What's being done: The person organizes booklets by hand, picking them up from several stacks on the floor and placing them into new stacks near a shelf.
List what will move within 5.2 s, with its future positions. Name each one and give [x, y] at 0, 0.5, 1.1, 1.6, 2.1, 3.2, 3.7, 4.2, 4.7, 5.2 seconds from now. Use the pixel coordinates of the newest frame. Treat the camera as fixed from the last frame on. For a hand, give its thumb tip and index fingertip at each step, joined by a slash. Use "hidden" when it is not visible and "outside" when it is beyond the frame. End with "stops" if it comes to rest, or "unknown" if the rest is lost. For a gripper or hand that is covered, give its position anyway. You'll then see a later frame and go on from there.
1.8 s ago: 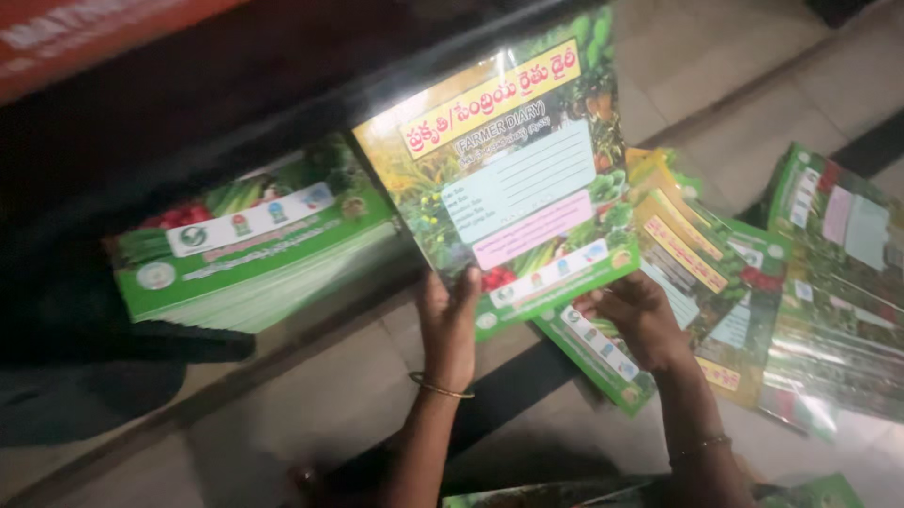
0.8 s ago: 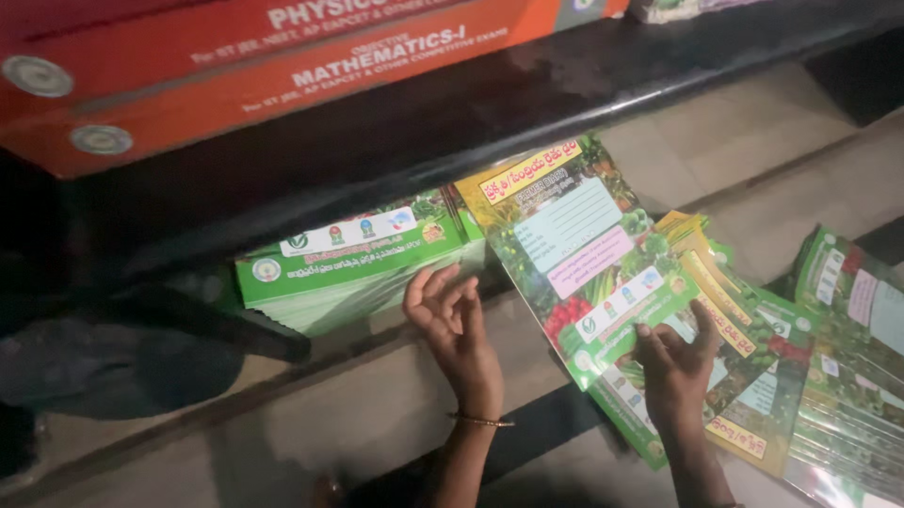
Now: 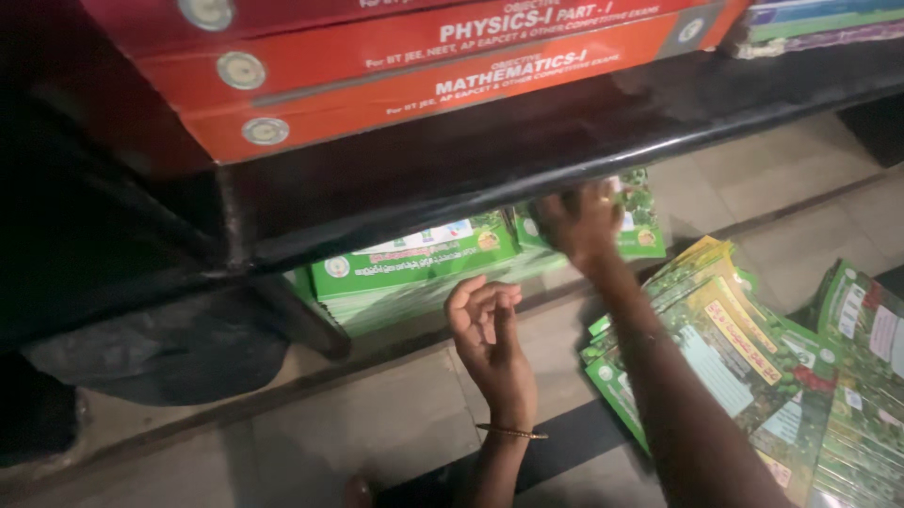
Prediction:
green farmer diary booklet: [590, 205] [589, 204] [583, 206] [593, 206] [591, 204] [585, 177] stops
green farmer diary booklet: [710, 370] [710, 370] [710, 370] [710, 370] [710, 370] [710, 370] [715, 365] [698, 362] [676, 363] [664, 368]
left hand: [504, 296]/[485, 276] [505, 293]/[495, 278] [516, 292]/[509, 280] [557, 308]/[542, 269] [562, 302]/[534, 262] [608, 355]/[612, 322] [584, 408]/[583, 380] [582, 420]/[580, 385] [559, 405]/[559, 347] [560, 371]/[541, 333]
right hand: [539, 193]/[564, 164] [531, 217]/[530, 208] [519, 208]/[515, 200] [500, 201]/[505, 194] [499, 199]/[504, 203] [675, 395]/[686, 371] [651, 390]/[690, 362] [608, 426]/[637, 381] [649, 396]/[686, 377] [628, 402]/[673, 365]

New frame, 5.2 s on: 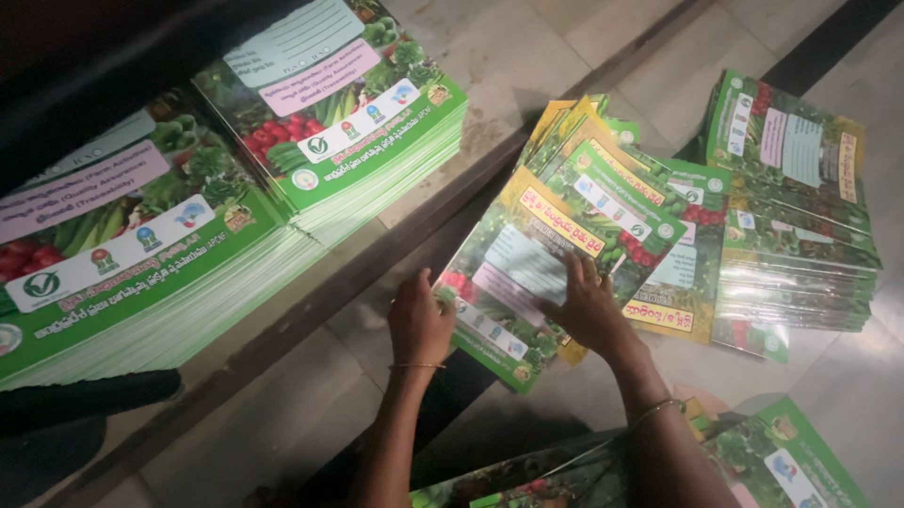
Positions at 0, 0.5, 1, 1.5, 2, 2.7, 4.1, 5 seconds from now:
green farmer diary booklet: [523, 277] [513, 197] [452, 144] [448, 137] [445, 117] [303, 128] [341, 88] [341, 88]
left hand: [455, 298]/[426, 265] [441, 276]/[444, 266] [404, 275]/[412, 250] [448, 280]/[441, 248] [321, 270]/[321, 237] [300, 273]/[296, 251] outside outside
right hand: [534, 304]/[571, 251] [515, 283]/[570, 224] [550, 256]/[545, 237] [515, 273]/[527, 236] [510, 229]/[523, 197] [292, 149]/[318, 77] [531, 440]/[533, 412] outside/[547, 495]

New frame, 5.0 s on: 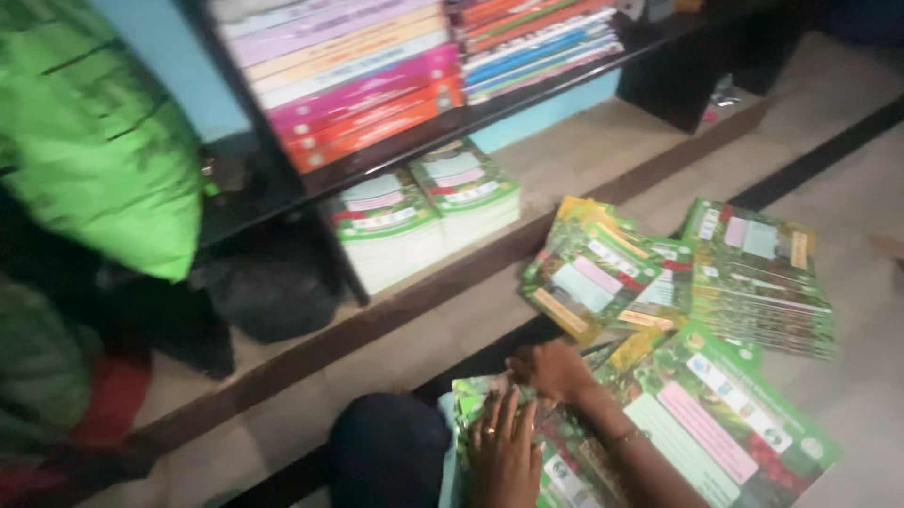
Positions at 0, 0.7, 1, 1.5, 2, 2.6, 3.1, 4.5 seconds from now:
green farmer diary booklet: [589, 281] [589, 281] [589, 281] [580, 287] [580, 277] [545, 279] [484, 264] [487, 230]
left hand: [543, 449]/[530, 402] [537, 387]/[520, 365] [529, 338]/[519, 325] [497, 324]/[484, 321] [495, 325]/[488, 323] [490, 319]/[486, 315] [448, 298]/[443, 288] [473, 302]/[453, 282]
right hand: [513, 364]/[529, 367] [525, 340]/[527, 349] [582, 293]/[600, 281] [598, 308]/[599, 303] [601, 326]/[599, 311] [562, 304]/[562, 300] [596, 262]/[586, 258] [546, 284]/[542, 266]

